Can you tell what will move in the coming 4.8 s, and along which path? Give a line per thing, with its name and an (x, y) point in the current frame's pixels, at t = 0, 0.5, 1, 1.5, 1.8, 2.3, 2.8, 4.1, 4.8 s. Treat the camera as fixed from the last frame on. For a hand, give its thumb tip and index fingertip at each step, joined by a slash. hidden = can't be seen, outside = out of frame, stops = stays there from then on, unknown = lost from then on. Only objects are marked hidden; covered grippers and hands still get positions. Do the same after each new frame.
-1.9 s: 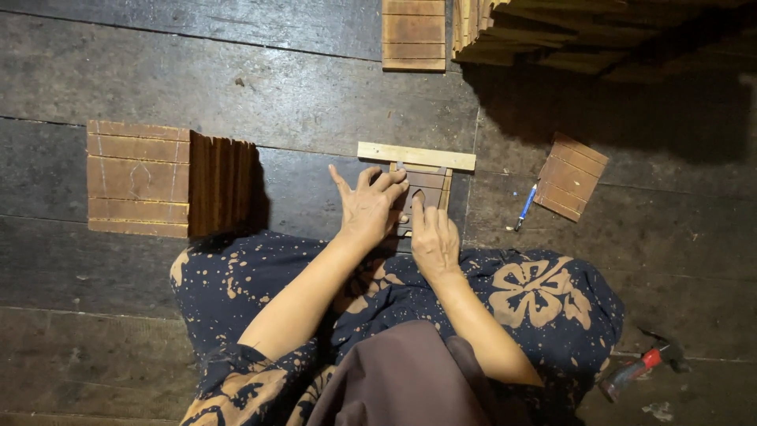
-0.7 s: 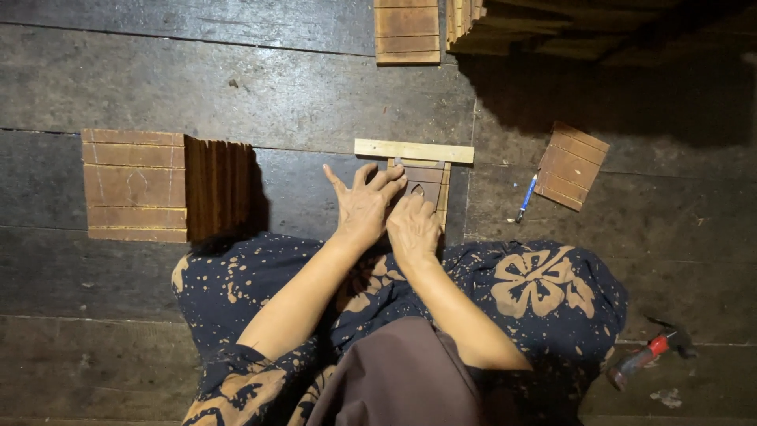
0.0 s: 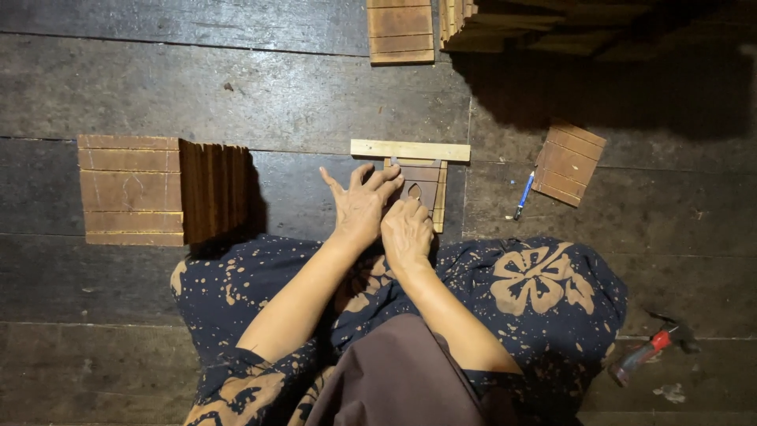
dark brown cut-out template: (414, 193) (415, 193) (412, 196) (412, 197) (412, 196) (415, 195) (413, 195) (475, 203) (475, 203)
short blue pencil: hidden hidden hidden hidden (417, 199) (444, 195) (443, 167) (499, 235) (485, 217)
yellowish grooved wooden panel: (416, 196) (416, 196) (416, 196) (416, 196) (416, 196) (416, 196) (416, 196) (412, 193) (213, 213)
left hand: (386, 204)/(401, 186) (386, 208)/(400, 185) (389, 213)/(398, 185) (390, 211)/(396, 185) (391, 213)/(397, 186) (393, 210)/(397, 185) (392, 212)/(398, 184) (438, 227)/(400, 183) (267, 251)/(153, 207)
right hand: (406, 201)/(404, 213) (404, 209)/(405, 216) (417, 189)/(424, 192) (413, 193)/(428, 197) (416, 192)/(419, 202) (448, 197)/(449, 185) (450, 168)/(445, 161) (486, 248)/(493, 217) (475, 218)/(479, 204)

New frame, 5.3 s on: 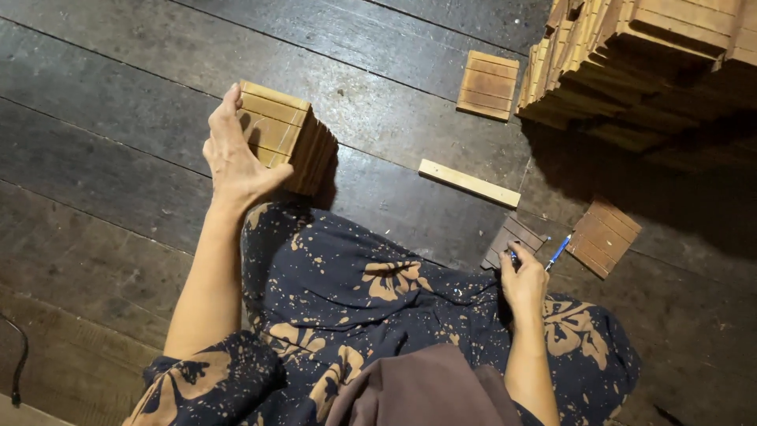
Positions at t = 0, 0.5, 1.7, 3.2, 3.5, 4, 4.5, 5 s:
dark brown cut-out template: (512, 244) (512, 244) (512, 244) (464, 232) (464, 221) stops
short blue pencil: (515, 254) (517, 253) (535, 252) (485, 252) (491, 249) (502, 243) (514, 237) (499, 210)
orange-brown grooved wooden panel: (488, 85) (488, 85) (467, 229) (468, 214) stops
left hand: (285, 170)/(233, 86) (377, 126)/(361, 81) (444, 262)/(482, 212) (448, 260)/(457, 218) (448, 249)/(455, 212) (447, 243)/(454, 208) (461, 241)/(463, 207) (459, 241)/(463, 206)
right hand: (502, 256)/(507, 244) (511, 250)/(513, 238) (534, 257)/(528, 255) (464, 264)/(485, 249) (466, 252)/(484, 238) (463, 247)/(483, 233) (534, 229)/(524, 224) (500, 213)/(507, 211)

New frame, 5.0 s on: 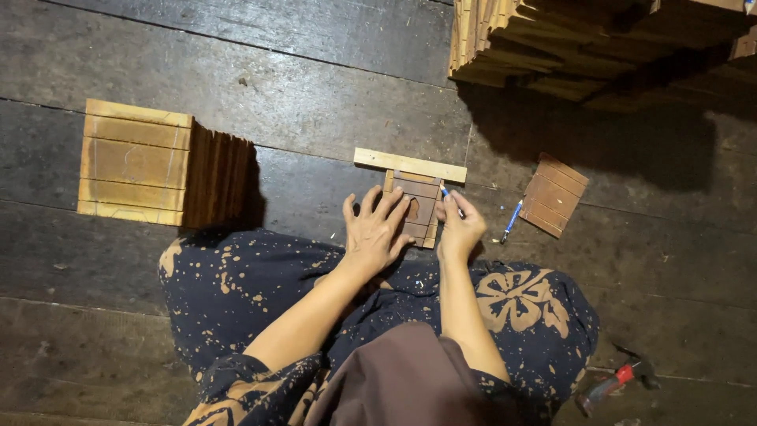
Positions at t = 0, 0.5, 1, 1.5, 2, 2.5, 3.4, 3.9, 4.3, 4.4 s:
short blue pencil: (446, 193) (445, 185) (439, 241) (446, 186) (422, 260) hidden hidden hidden hidden hidden
left hand: (408, 239)/(406, 201) (408, 239)/(406, 202) (408, 239)/(405, 202) (407, 239)/(406, 201) (410, 230)/(407, 201) (399, 168)/(399, 148) (402, 181)/(410, 101) (400, 181)/(412, 108) stops
right hand: (447, 196)/(454, 192) (447, 185)/(446, 185) (443, 242)/(441, 245) (449, 190)/(446, 184) (426, 272)/(423, 254) (388, 220)/(386, 219) (387, 212)/(385, 202) (385, 196)/(386, 197) (385, 232)/(385, 227) (385, 269)/(389, 260)

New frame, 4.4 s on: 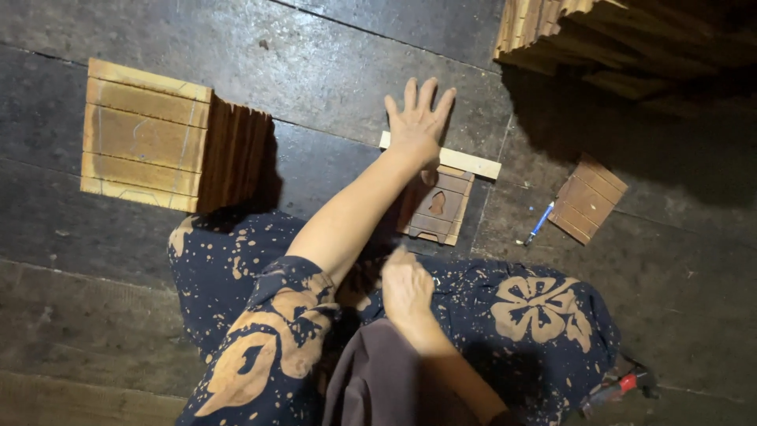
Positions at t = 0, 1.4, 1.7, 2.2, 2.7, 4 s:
short blue pencil: hidden (433, 163) (439, 166) (452, 185) (465, 206) (443, 198)
left hand: (426, 173)/(453, 93) (415, 211)/(424, 185) (415, 202)/(426, 185) (416, 206)/(426, 188) stops
right hand: (398, 264)/(403, 254) (438, 163)/(432, 162) (445, 164)/(439, 166) (463, 169)/(460, 168) (457, 211)/(459, 202) (445, 204)/(443, 197)

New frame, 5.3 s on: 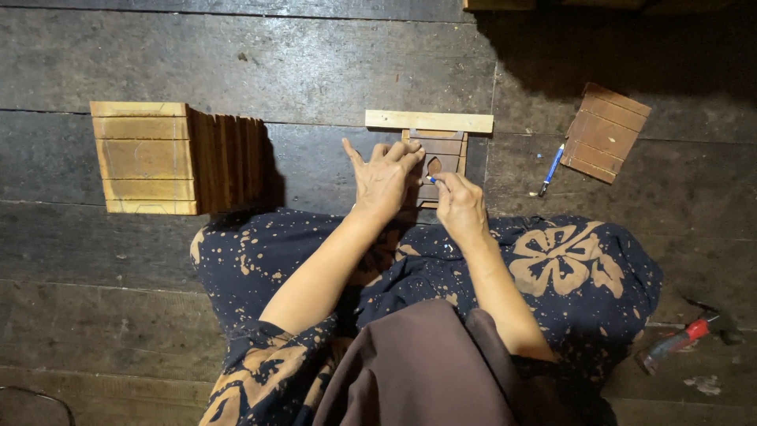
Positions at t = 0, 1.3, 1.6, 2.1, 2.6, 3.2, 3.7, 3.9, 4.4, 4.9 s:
short blue pencil: (433, 180) hidden hidden hidden hidden hidden hidden hidden (435, 175) (453, 166)
right hand: (439, 182)/(432, 180) (436, 178)/(436, 167) (432, 173)/(432, 165) (430, 177)/(428, 175) (432, 175)/(425, 181) (424, 184)/(420, 188) (438, 167)/(435, 162) (440, 167)/(440, 162) (442, 165)/(440, 172) (453, 176)/(450, 170)

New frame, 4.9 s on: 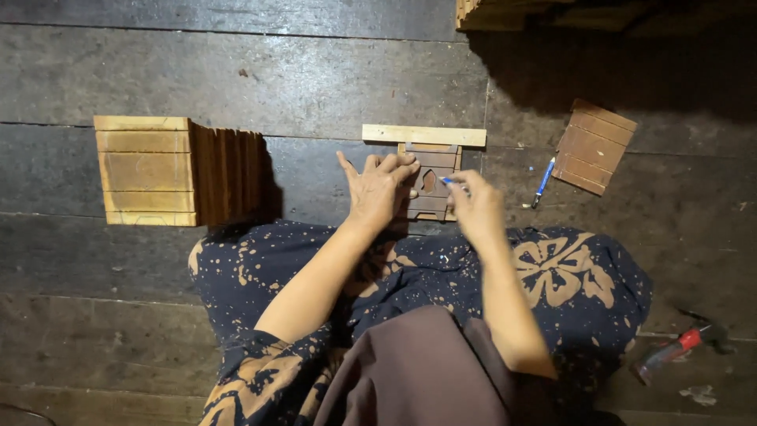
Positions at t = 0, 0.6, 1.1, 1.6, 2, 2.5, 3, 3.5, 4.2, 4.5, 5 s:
dark brown cut-out template: (429, 181) (429, 183) (428, 182) (429, 182) (429, 182) (429, 181) (428, 181) (429, 181) (443, 186) (486, 184) (486, 184)
short blue pencil: (447, 180) (435, 177) (430, 181) (439, 189) (427, 227) hidden hidden hidden (478, 188) (535, 188) (564, 193)
orange-brown grooved wooden panel: (429, 182) (429, 182) (429, 182) (429, 182) (429, 182) (429, 182) (429, 182) (429, 182) (429, 182) (429, 181) (395, 190)
left hand: (403, 191)/(415, 171) (404, 191)/(416, 172) (401, 191)/(417, 172) (407, 192)/(416, 170) (405, 193)/(415, 171) (404, 193)/(413, 172) (407, 194)/(414, 172) (408, 194)/(413, 172) (392, 191)/(394, 168) (457, 213)/(419, 163) (421, 230)/(388, 164)
right hand: (448, 189)/(445, 183) (436, 183)/(433, 177) (432, 186)/(428, 181) (439, 196)/(435, 190) (425, 231)/(424, 220) (404, 240)/(402, 235) (423, 226)/(422, 225) (435, 231)/(435, 235) (425, 216)/(463, 186) (477, 206)/(518, 184) (518, 204)/(546, 186)

